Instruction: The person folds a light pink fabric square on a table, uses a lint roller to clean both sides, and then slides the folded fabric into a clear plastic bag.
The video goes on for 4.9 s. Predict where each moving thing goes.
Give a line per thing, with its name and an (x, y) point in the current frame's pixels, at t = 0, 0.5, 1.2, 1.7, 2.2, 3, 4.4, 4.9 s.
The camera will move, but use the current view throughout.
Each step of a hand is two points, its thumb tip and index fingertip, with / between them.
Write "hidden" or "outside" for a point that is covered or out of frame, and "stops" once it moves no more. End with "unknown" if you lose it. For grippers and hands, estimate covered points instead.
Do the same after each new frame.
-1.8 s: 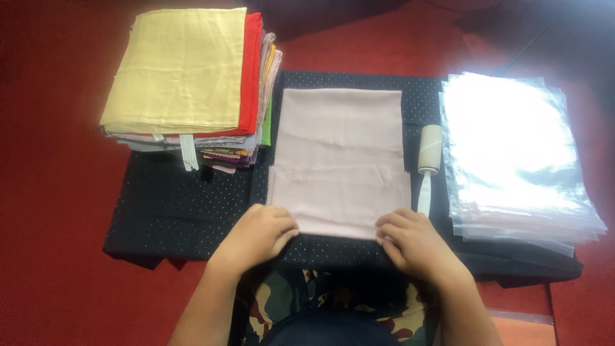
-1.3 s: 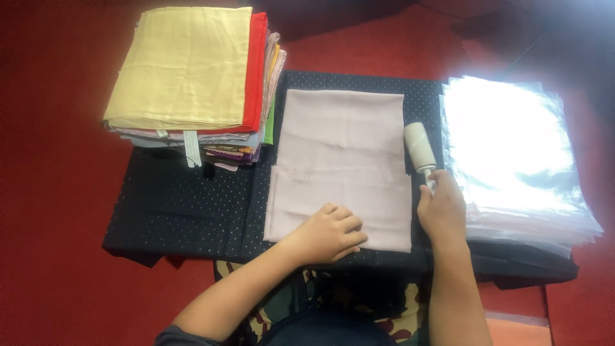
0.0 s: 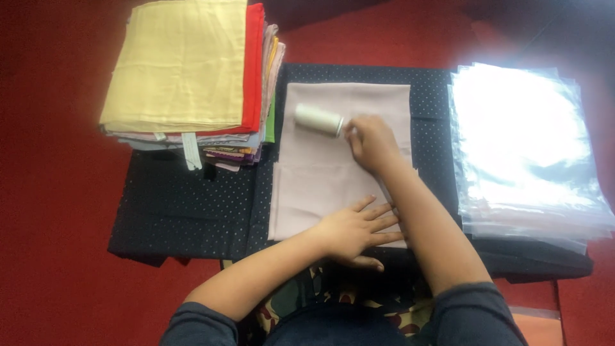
white lint roller: (339, 126) (321, 187) (348, 191) (367, 121) (401, 116) (402, 166) (422, 162) (422, 162)
left hand: (382, 270)/(403, 235) (384, 265)/(406, 234) (383, 265)/(403, 233) (383, 267)/(407, 233) (383, 268)/(406, 234) (384, 267)/(406, 233) (353, 207)/(353, 182) (301, 234)/(300, 231)
right hand: (350, 135)/(348, 131) (336, 184)/(330, 179) (367, 197)/(358, 191) (379, 131)/(378, 122) (414, 124)/(409, 116) (412, 186)/(412, 175) (412, 181)/(419, 175) (363, 237)/(365, 233)

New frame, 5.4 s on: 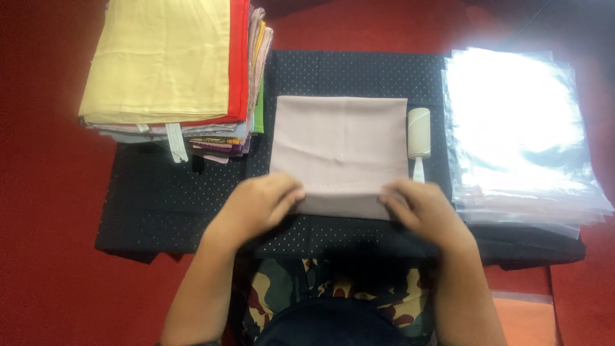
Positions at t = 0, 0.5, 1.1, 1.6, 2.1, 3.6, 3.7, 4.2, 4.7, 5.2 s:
white lint roller: (419, 154) (419, 154) (442, 156) (432, 152) (400, 171) (383, 202) (412, 201) (293, 198) (315, 175) (427, 163)
left hand: (299, 194)/(297, 190) (285, 144)/(292, 126) (296, 147)/(298, 131) (312, 153)/(312, 136) (326, 160)/(321, 135) (294, 125)/(302, 104) (277, 120)/(292, 105) (249, 114)/(278, 99) (298, 137)/(293, 105) (303, 152)/(302, 133)
right hand: (386, 202)/(381, 196) (394, 147)/(385, 129) (424, 183)/(437, 172) (421, 181)/(429, 171) (394, 197)/(398, 181) (381, 229)/(384, 220) (407, 226)/(412, 214) (296, 225)/(296, 211) (321, 201)/(320, 186) (418, 188)/(429, 172)

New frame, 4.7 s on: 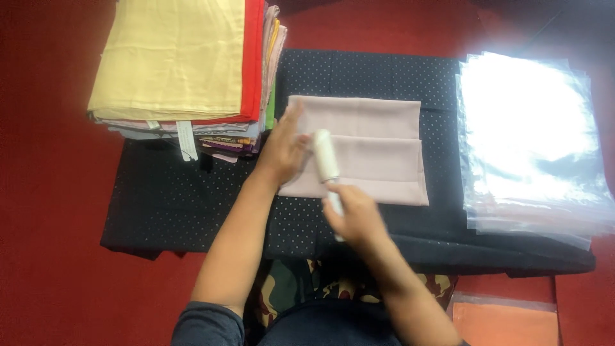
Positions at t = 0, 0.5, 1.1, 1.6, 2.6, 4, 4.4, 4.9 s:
white lint roller: (330, 177) (446, 169) (439, 167) (439, 167) (439, 167) (379, 180) (408, 182) (368, 180)
left hand: (308, 136)/(303, 103) (311, 151)/(310, 132) (300, 146)/(307, 137) (298, 117)/(307, 102) (345, 137)/(339, 104) (330, 137)/(343, 114) (343, 154)/(339, 127) (337, 153)/(352, 136)
right hand: (328, 202)/(327, 186) (426, 191)/(437, 175) (385, 152)/(381, 144) (406, 114)/(404, 111) (369, 155)/(376, 127) (369, 208)/(376, 195) (401, 211)/(409, 199) (357, 208)/(361, 195)

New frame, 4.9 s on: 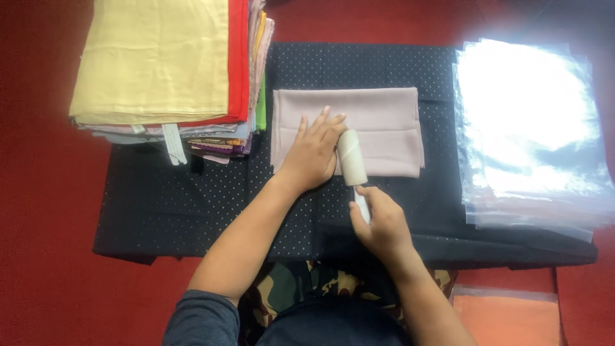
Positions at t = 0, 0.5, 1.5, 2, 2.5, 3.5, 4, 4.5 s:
white lint roller: (357, 181) (393, 174) (411, 134) (304, 124) (293, 142) (332, 182) (431, 165) (435, 158)
left hand: (331, 149)/(346, 131) (317, 138)/(312, 112) (304, 135)/(304, 108) (277, 104)/(267, 78) (268, 103)/(267, 77) (299, 114)/(291, 91) (303, 125)/(301, 110) (309, 105)/(317, 79)
right hand: (353, 204)/(357, 191) (384, 196)/(393, 185) (407, 160)/(416, 146) (297, 149)/(305, 130) (293, 171)/(298, 151) (331, 209)/(334, 195) (416, 190)/(432, 174) (392, 102)/(376, 77)

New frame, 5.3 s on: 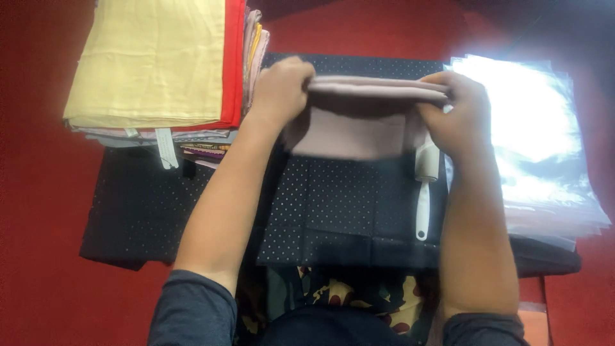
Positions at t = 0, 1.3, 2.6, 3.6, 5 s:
light pink fabric: (361, 115) (339, 169) stops
white lint roller: (427, 177) (429, 176) (376, 141) (335, 104) (381, 215)
left hand: (295, 84)/(305, 89) (318, 137)/(334, 120) (371, 262)/(388, 220) (368, 270)/(387, 227) (314, 147)/(318, 133)
right hand: (426, 103)/(418, 88) (411, 203)/(420, 201) (390, 152)/(386, 144) (347, 111)/(345, 105) (395, 224)/(388, 216)

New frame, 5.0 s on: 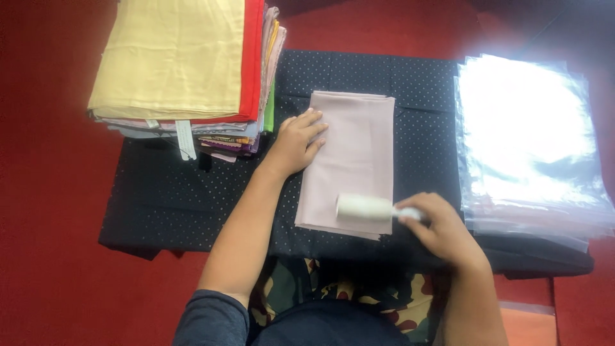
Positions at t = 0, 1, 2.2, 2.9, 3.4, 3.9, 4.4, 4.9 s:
white lint roller: (387, 210) (368, 218) (399, 210) (363, 181) (353, 154) (418, 140) (413, 139) (413, 139)
left hand: (322, 140)/(327, 127) (341, 208)/(338, 172) (338, 204)/(329, 166) (341, 161)/(332, 136) (337, 163)/(328, 133) (337, 158)/(329, 130) (341, 169)/(338, 141) (348, 161)/(347, 137)
right hand: (403, 219)/(395, 210) (376, 245)/(375, 235) (393, 235)/(399, 227) (357, 205)/(361, 196) (351, 178)/(351, 166) (403, 163)/(414, 151) (344, 173)/(347, 148) (362, 190)/(364, 163)

